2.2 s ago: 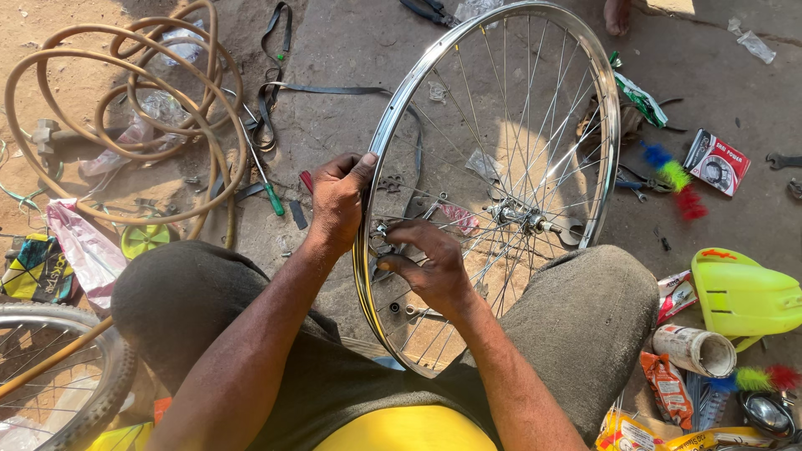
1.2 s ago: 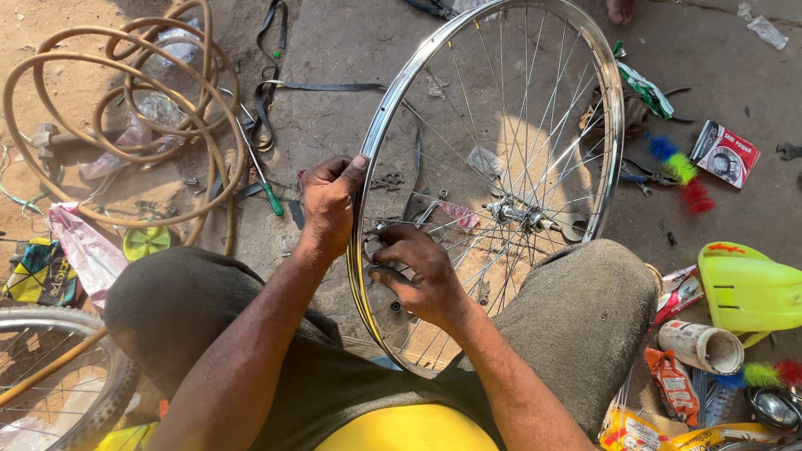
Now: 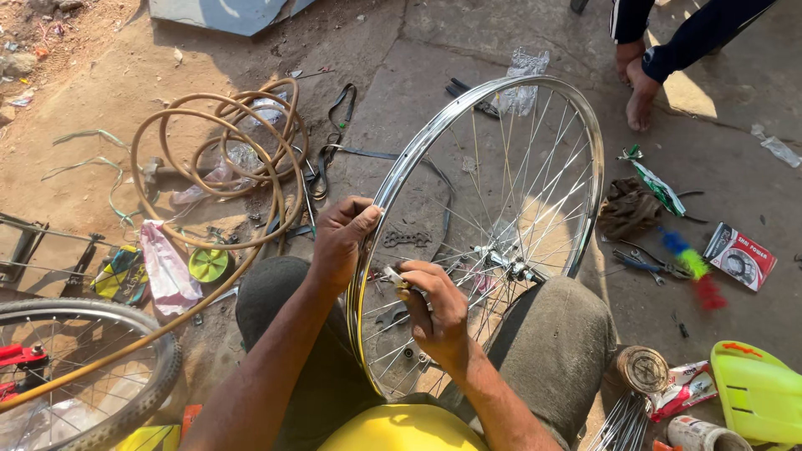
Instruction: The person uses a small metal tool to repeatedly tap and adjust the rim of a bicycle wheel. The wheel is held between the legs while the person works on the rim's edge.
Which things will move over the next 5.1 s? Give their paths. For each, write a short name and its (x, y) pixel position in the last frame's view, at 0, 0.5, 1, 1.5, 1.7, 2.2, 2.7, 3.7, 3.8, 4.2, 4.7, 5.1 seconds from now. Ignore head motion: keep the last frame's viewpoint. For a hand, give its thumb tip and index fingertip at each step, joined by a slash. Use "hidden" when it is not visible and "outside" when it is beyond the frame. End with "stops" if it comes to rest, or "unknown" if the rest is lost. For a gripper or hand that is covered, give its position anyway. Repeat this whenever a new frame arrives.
chrome spoked bicycle wheel without tire: (476, 238) (475, 204) (469, 210) (448, 208) (447, 215) (476, 199) (463, 203) (471, 204) (473, 204) (473, 208) (466, 208) (457, 200)
small round metal spoke wrench: (397, 278) (387, 245) (378, 245) (382, 246) (379, 255) (382, 251) (380, 255) (374, 260) (376, 252) (376, 263) (372, 255) (375, 253)
left hand: (375, 210)/(379, 208) (374, 207)/(378, 212) (372, 206)/(375, 211) (370, 202)/(374, 215) (370, 204)/(373, 219) (366, 208)/(374, 214) (361, 208)/(368, 217) (359, 210)/(367, 218) (360, 212)/(368, 217) (360, 212)/(367, 219) (358, 209)/(364, 219) (362, 204)/(363, 221)
right hand: (404, 283)/(409, 271) (397, 262)/(384, 240) (377, 267)/(380, 250) (377, 270)/(381, 247) (370, 275)/(382, 248) (382, 263)/(390, 233) (391, 267)/(387, 239) (387, 272)/(375, 251) (380, 274)/(376, 249) (373, 281)/(365, 247) (381, 261)/(374, 245) (387, 250)/(383, 240)

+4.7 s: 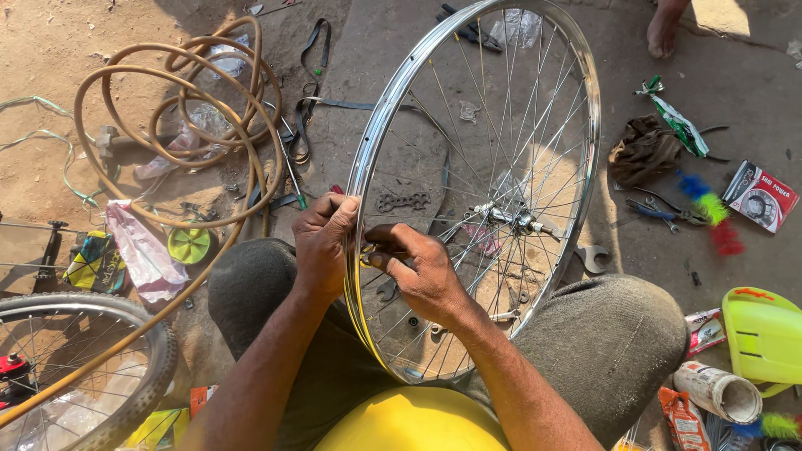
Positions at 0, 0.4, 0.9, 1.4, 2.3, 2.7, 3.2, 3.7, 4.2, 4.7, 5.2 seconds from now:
chrome spoked bicycle wheel without tire: (474, 190) (464, 185) (456, 188) (466, 193) (460, 196) stops
small round metal spoke wrench: (371, 254) (374, 251) (369, 250) (376, 251) (376, 254) (376, 253) (374, 250) (371, 251) (371, 251) (371, 251) (368, 293)
right hand: (382, 261)/(372, 242) (388, 247)/(381, 235) (371, 274)/(373, 253) (387, 275)/(385, 254) (380, 262)/(388, 250) (379, 266)/(383, 250) (377, 263)/(381, 249) (375, 255)/(371, 243) (378, 246)/(368, 237) (370, 279)/(373, 254) (374, 319)/(359, 285)

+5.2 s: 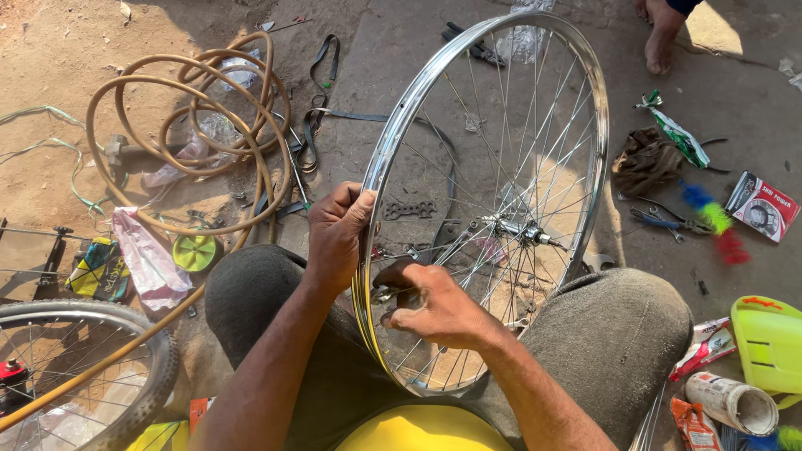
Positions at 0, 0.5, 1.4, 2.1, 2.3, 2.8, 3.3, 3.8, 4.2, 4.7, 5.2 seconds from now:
small round metal spoke wrench: (385, 294) (389, 259) (374, 267) (381, 264) (371, 266) (388, 257) (383, 257) (383, 259) (379, 261) (381, 268) (374, 264)
left hand: (369, 195)/(377, 204) (368, 196)/(375, 203) (365, 195)/(372, 204) (363, 196)/(372, 205) (359, 197)/(369, 205) (359, 197)/(368, 206) (363, 198)/(371, 205) (362, 197)/(370, 205) (362, 198)/(370, 207) (357, 199)/(370, 208) (348, 194)/(364, 209)
right hand: (390, 320)/(376, 286) (395, 269)/(388, 255) (376, 265)/(373, 248) (381, 269)/(374, 243) (384, 277)/(373, 259) (395, 269)/(397, 255) (378, 275)/(389, 260) (386, 274)/(391, 254) (384, 260)/(373, 243) (383, 288)/(384, 245) (377, 280)/(382, 271)

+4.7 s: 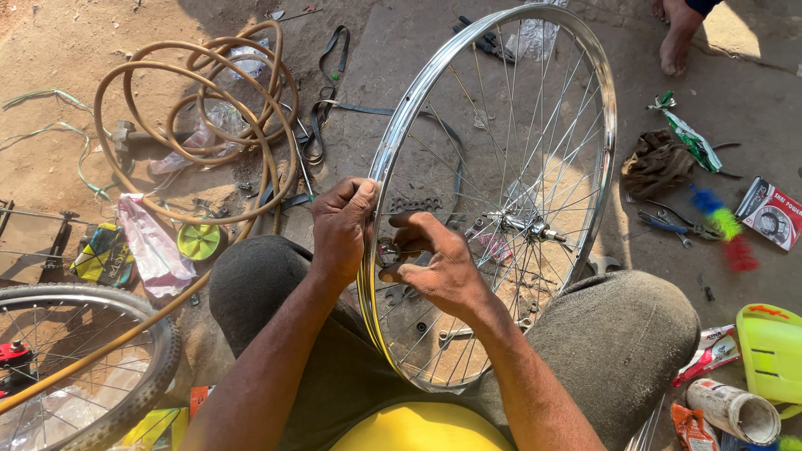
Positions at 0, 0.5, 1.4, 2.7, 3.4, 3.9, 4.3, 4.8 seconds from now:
chrome spoked bicycle wheel without tire: (486, 198) (488, 192) (507, 186) (502, 186) (500, 185) (497, 193) stops
small round metal spoke wrench: (390, 256) (384, 251) (431, 253) (398, 245) stops
left hand: (367, 185)/(380, 195) (358, 180)/(374, 195) (387, 189)/(394, 202) (375, 188)/(386, 199) stops
right hand: (391, 276)/(393, 233) (386, 267)/(391, 258) (423, 273)/(429, 261) (410, 267)/(418, 253) (400, 248)/(389, 230) (408, 254)/(398, 228) (399, 270)/(387, 232) (389, 262)/(402, 246)

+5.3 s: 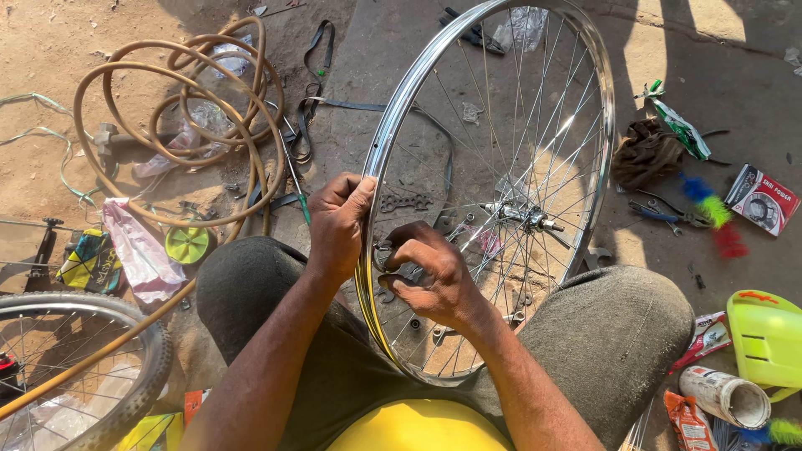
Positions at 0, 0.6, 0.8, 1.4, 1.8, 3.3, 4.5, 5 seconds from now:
chrome spoked bicycle wheel without tire: (485, 190) (484, 189) (486, 189) (484, 196) (485, 195) (486, 215) (486, 196) (488, 194)
small round metal spoke wrench: (385, 254) (394, 235) (390, 232) (386, 241) (387, 241) (387, 254) (399, 239) (403, 240)
left hand: (368, 181)/(376, 198) (365, 189)/(379, 198) (366, 187)/(372, 184) (372, 192)/(381, 192) (368, 190)/(379, 192) (376, 200)/(384, 207) (358, 185)/(372, 192) (357, 184)/(369, 191)
right hand: (387, 283)/(395, 269) (397, 238)/(385, 220) (391, 237)/(377, 219) (390, 256)/(388, 242) (386, 234)/(381, 208) (389, 254)/(389, 246) (390, 240)/(399, 223) (382, 245)/(394, 225)

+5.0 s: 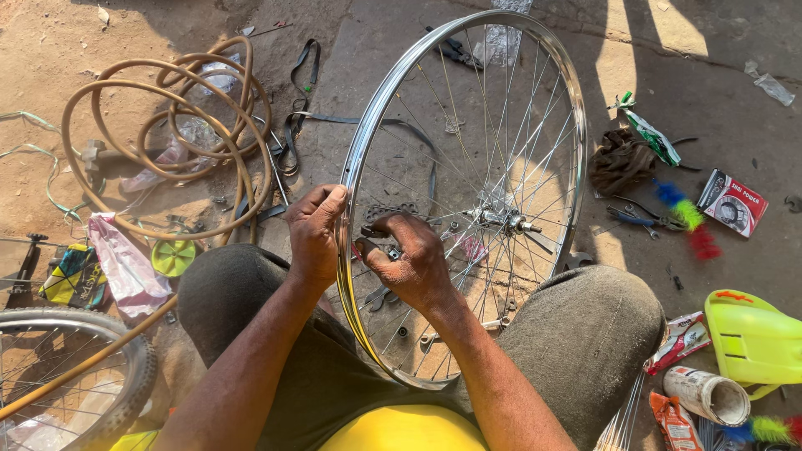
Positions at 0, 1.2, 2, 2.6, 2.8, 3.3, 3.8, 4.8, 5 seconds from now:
small round metal spoke wrench: (382, 244) (366, 242) (381, 254) (376, 245) (373, 246) (374, 250) (378, 253) (377, 254) (370, 254)
left hand: (337, 191)/(349, 198) (341, 193)/(357, 203) (359, 188)/(368, 199) (358, 191)/(367, 202) (359, 191)/(367, 202) (355, 196)/(365, 209) stops
right hand: (362, 249)/(374, 230) (372, 265)/(371, 252) (381, 269)/(386, 258) (385, 241)/(372, 226) (386, 267)/(377, 249) (379, 262)/(378, 250) (390, 247)/(384, 232) (368, 264)/(377, 238) (378, 238)/(369, 235)

